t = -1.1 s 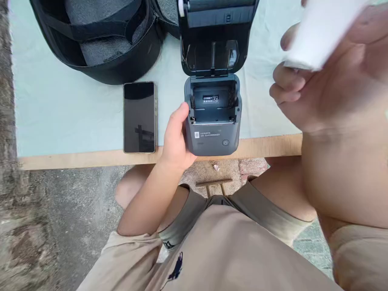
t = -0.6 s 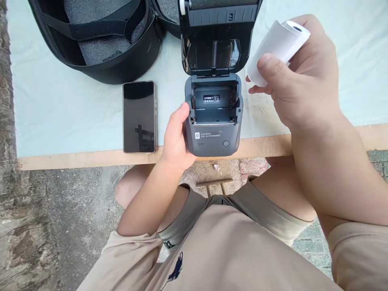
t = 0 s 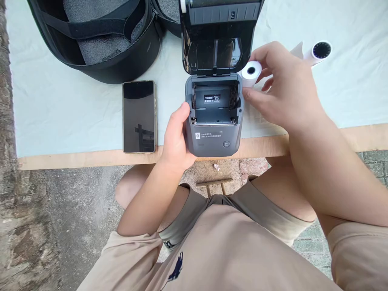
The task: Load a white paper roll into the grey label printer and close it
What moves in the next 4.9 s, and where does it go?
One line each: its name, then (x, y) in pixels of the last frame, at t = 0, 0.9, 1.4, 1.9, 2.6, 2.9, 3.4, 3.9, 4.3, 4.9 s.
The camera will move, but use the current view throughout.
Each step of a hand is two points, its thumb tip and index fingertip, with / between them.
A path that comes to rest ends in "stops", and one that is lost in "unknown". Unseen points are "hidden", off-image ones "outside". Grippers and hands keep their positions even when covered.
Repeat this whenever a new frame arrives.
thick white paper roll: (249, 75) (253, 82) stops
thin white paper roll with wide black core: (315, 56) (305, 59) (335, 31) (288, 61) (233, 97) (231, 99) (229, 105) (224, 104) (223, 111) (218, 115)
left hand: (182, 99)/(210, 108) (189, 100)/(210, 107) (188, 99)/(210, 104) (191, 99)/(210, 104) (200, 101)/(211, 98) (200, 103)/(211, 97) (201, 102)/(213, 101) (200, 104)/(212, 98) (196, 101)/(212, 103) (218, 126)/(204, 96)
right hand: (243, 95)/(245, 73) (286, 81)/(300, 44) (321, 29)/outside unknown

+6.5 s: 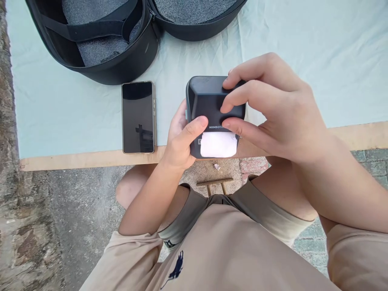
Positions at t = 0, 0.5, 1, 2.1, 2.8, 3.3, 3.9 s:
thin white paper roll with wide black core: (218, 144) (220, 144) (220, 143) (218, 117) (272, 78) (295, 60) (312, 51)
left hand: (204, 115)/(208, 100) (186, 101)/(207, 105) (186, 101)/(210, 100) (193, 101)/(213, 100) (191, 100)/(211, 101) (190, 101)/(211, 100) (181, 102)/(202, 106)
right hand: (231, 116)/(224, 115) (229, 120)/(227, 115) (230, 119)/(228, 115) (264, 57)/(263, 70) unknown

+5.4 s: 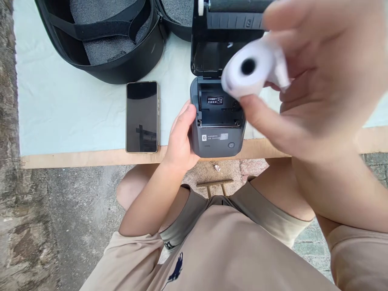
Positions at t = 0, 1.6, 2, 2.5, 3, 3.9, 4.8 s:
thick white paper roll: hidden (217, 111) (215, 112) (224, 119) (224, 118) hidden (218, 146)
left hand: (191, 98)/(214, 99) (215, 117)/(206, 94) (216, 119)/(201, 91) (227, 135)/(200, 83) (225, 150)/(193, 78) unknown

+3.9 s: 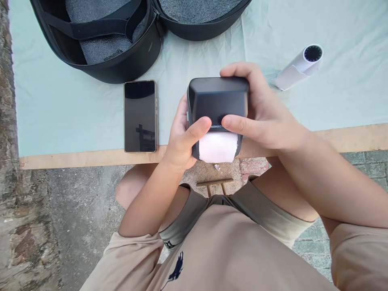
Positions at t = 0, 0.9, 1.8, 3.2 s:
thick white paper roll: hidden (217, 145) (222, 116) (316, 19)
right hand: (222, 122)/(221, 79) (220, 125)/(223, 80) (270, 52)/(266, 68) (273, 59)/(308, 19)

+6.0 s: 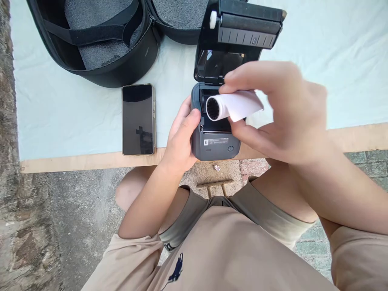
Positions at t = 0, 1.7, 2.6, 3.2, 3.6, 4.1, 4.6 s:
thin white paper roll with wide black core: (232, 106) (221, 122) (216, 148) (217, 148) (218, 141) (213, 135) (218, 117)
left hand: (198, 101)/(211, 99) (217, 138)/(206, 94) (206, 115)/(212, 100) (208, 118)/(209, 100) (178, 96)/(209, 100) (175, 97)/(206, 106) (188, 101)/(211, 102)
right hand: (242, 114)/(216, 90) (261, 76)/(263, 5) (230, 125)/(218, 108) (232, 123)/(222, 108) (236, 119)/(224, 102) (235, 115)/(237, 97) (238, 99)/(234, 96)

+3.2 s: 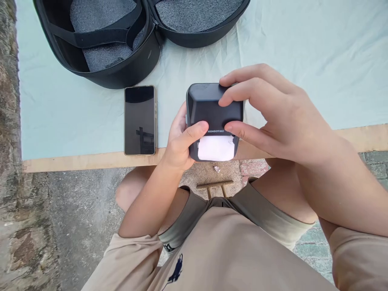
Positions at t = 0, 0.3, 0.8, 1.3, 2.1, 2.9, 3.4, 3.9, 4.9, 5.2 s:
thick white paper roll: hidden hidden (249, 87) (249, 87) (249, 87) (249, 87) (247, 89) (262, 73) (282, 61) (265, 75)
thin white paper roll with wide black core: (216, 148) (217, 142) (213, 135) (217, 118) (352, 28) (297, 61) stops
left hand: (207, 119)/(208, 102) (179, 97)/(209, 102) (175, 98)/(206, 108) (188, 102)/(210, 104) (192, 105)/(210, 108) (189, 104)/(206, 110) (186, 105)/(204, 102) (185, 104)/(207, 96) (185, 104)/(206, 101) (191, 103)/(210, 105)
right hand: (231, 124)/(221, 109) (234, 120)/(223, 103) (233, 116)/(235, 98) (237, 100)/(233, 98) (353, 9)/outside (281, 77)/(299, 20) (250, 102)/(235, 79) (244, 91)/(264, 51) (284, 59)/(272, 44) unknown

